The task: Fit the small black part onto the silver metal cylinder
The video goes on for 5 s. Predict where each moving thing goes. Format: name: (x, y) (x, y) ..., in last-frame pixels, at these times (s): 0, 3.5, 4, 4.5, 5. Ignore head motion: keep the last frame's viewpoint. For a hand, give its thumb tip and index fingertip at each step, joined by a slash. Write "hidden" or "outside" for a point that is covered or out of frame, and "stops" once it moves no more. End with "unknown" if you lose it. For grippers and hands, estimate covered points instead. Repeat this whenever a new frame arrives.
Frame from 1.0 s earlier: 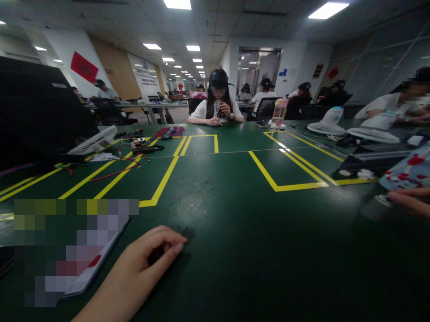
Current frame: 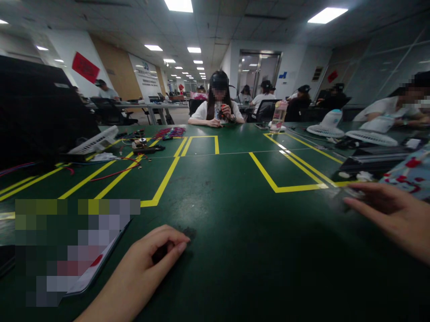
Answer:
left hand: (185, 243)/(190, 247) (184, 245)/(188, 246) (184, 247)/(189, 247) (187, 245)/(191, 247) (196, 239)/(203, 235)

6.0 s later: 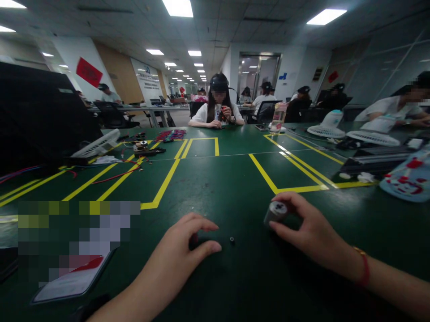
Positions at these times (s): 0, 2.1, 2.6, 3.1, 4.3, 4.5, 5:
silver metal cylinder: (275, 214) hidden hidden hidden (239, 229) (241, 229) (265, 216)
small black ring part: (232, 240) hidden hidden hidden (237, 214) (235, 223) (232, 241)
left hand: (217, 243)/(219, 234) (175, 238)/(175, 246) (175, 239)/(176, 247) (177, 239)/(179, 248) (232, 218)/(235, 220) (226, 239)/(228, 241) (222, 239)/(224, 229)

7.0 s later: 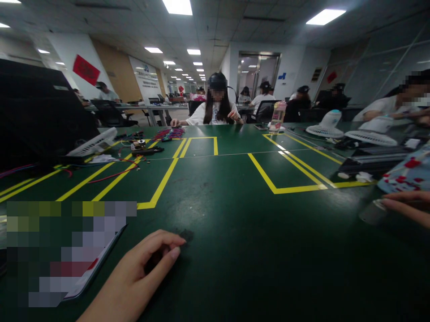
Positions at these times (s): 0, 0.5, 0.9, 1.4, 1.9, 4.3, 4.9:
left hand: (179, 248)/(185, 241) (178, 249)/(184, 243) (180, 249)/(187, 245) (179, 244)/(184, 242) (239, 217)/(246, 221) (176, 233)/(187, 238) (176, 236)/(186, 241)

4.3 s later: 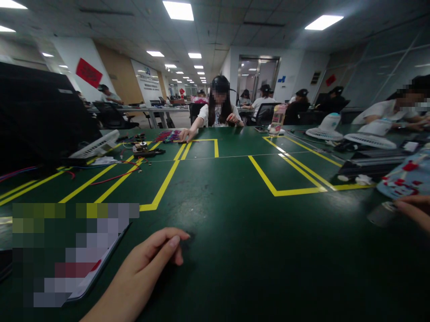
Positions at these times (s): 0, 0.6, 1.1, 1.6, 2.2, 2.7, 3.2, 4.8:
silver metal cylinder: hidden hidden (292, 208) (235, 234) (239, 233) (244, 232) (360, 208) hidden
small black ring part: hidden hidden hidden (236, 229) (241, 224) (233, 242) (232, 242) hidden
left hand: (178, 235)/(189, 240) (179, 238)/(188, 243) (180, 239)/(189, 242) (210, 235)/(217, 226) (237, 223)/(242, 226) (232, 246)/(235, 241) (169, 236)/(177, 236) (174, 240)/(179, 225)

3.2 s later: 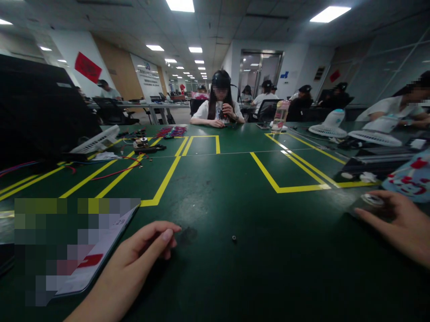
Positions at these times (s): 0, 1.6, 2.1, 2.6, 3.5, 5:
silver metal cylinder: (365, 206) hidden hidden (379, 208) (237, 227) (391, 204)
small black ring part: (234, 238) hidden hidden hidden (238, 220) (232, 239)
left hand: (171, 231)/(178, 231) (176, 235)/(180, 221) (177, 234)/(180, 220) (178, 236)/(181, 221) (235, 223)/(242, 219) (175, 217)/(182, 216)

